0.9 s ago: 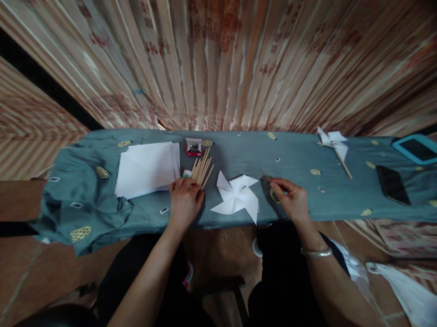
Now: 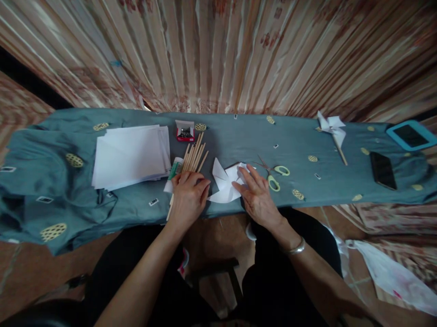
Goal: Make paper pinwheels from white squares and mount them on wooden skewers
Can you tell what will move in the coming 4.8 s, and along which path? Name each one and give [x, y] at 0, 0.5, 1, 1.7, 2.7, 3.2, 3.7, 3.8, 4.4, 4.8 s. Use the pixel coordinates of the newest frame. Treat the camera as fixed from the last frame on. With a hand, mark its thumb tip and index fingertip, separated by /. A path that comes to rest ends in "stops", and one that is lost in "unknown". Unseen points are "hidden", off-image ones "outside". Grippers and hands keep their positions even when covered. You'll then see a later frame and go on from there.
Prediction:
left hand: [207, 186]/[210, 184] [207, 186]/[210, 184] [207, 185]/[210, 183] [198, 181]/[203, 177] [193, 181]/[198, 177] [192, 172]/[193, 158] [222, 193]/[223, 192] [223, 195]/[223, 194] [237, 208]/[233, 208] [235, 206]/[233, 203]
right hand: [243, 192]/[231, 186] [241, 190]/[229, 185] [302, 174]/[294, 179] [199, 134]/[194, 136] [185, 128]/[182, 131] [200, 141]/[198, 146] [223, 194]/[221, 198] [224, 197]/[222, 201] [233, 208]/[230, 204] [233, 205]/[231, 206]

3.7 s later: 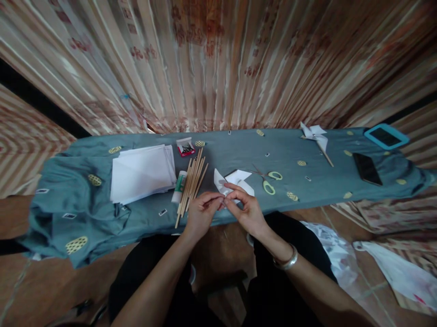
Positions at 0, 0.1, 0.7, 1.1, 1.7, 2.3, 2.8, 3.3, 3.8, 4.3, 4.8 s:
white paper pinwheel without stick: [234, 182] [234, 182] [234, 182] [234, 182] [234, 182] [234, 182] [234, 182] [243, 189] [236, 188] [240, 185] [247, 187]
small metal thumbtack: [224, 197] [225, 197] hidden hidden hidden [259, 186] [266, 186] [250, 192] [245, 196] stops
left hand: [223, 199]/[224, 198] [224, 200]/[225, 200] [237, 210]/[234, 211] [235, 208]/[234, 206] [238, 205]/[235, 203] [231, 195]/[226, 188] [216, 189]/[209, 181] [236, 194]/[230, 186] [233, 194]/[228, 186] [239, 191]/[232, 188] [247, 195]/[240, 190]
right hand: [224, 199]/[223, 203] [225, 201]/[224, 206] [234, 210]/[231, 208] [234, 208]/[232, 209] [238, 205]/[236, 206] [262, 189]/[262, 192] [269, 187]/[269, 188] [251, 193]/[250, 195] [246, 197]/[247, 198] stops

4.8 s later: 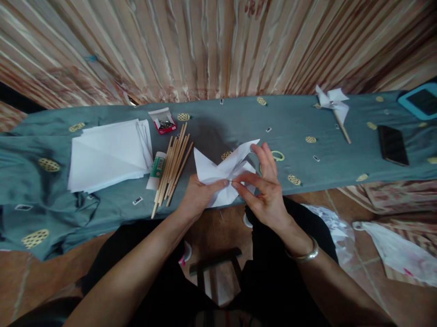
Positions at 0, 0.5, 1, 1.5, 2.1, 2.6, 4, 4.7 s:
white paper pinwheel without stick: [227, 174] [226, 176] [226, 177] [225, 178] [224, 180] [222, 179] [200, 163] [197, 163]
left hand: [233, 182]/[226, 175] [232, 183]/[225, 177] [232, 185]/[226, 179] [233, 186]/[226, 180] [232, 187]/[225, 179] [229, 185]/[222, 181] [201, 165]/[192, 152] [199, 164]/[190, 151]

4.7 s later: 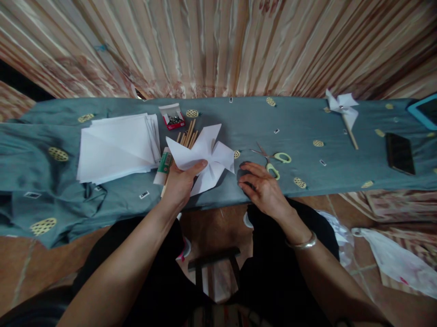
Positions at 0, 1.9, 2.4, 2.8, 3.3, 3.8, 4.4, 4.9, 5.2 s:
white paper pinwheel without stick: [206, 160] hidden [227, 164] [215, 161] [224, 163] [225, 164] [227, 165] [212, 160] [207, 160]
small metal thumbtack: hidden hidden hidden hidden [238, 176] [232, 174] [231, 174] [251, 173] [249, 177]
right hand: [241, 183]/[237, 184] [260, 168]/[260, 166] [274, 161]/[275, 160] [249, 180]/[248, 181] [243, 178]/[242, 179] [239, 178]/[233, 178] [234, 178]/[235, 177] [254, 175]/[250, 175] [247, 182]/[244, 184]

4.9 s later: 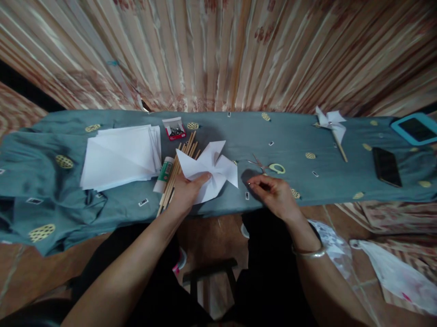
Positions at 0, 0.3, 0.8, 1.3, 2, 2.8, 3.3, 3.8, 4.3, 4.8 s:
white paper pinwheel without stick: [210, 170] [206, 170] [205, 170] [208, 171] [211, 173] [223, 174] [223, 177] [221, 178] stops
small metal thumbtack: [248, 183] [245, 187] [242, 193] hidden hidden [229, 181] [227, 182] [226, 184] stops
right hand: [250, 185]/[246, 184] [243, 192]/[241, 194] [250, 191]/[245, 191] [243, 196]/[238, 196] [247, 197]/[244, 200] [234, 184]/[231, 185] [233, 185]/[229, 185] [232, 186]/[229, 186] stops

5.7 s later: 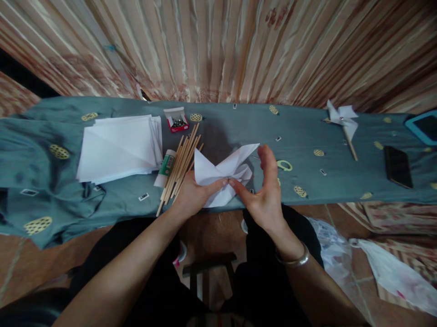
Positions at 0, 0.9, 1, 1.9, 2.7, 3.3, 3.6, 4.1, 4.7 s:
right hand: [231, 181]/[262, 145] [229, 182]/[254, 149] [229, 182]/[254, 149] [228, 183]/[243, 157] [227, 182]/[241, 159] [227, 181]/[240, 159] [227, 182]/[240, 161] [228, 181]/[238, 162] [227, 183]/[238, 165]

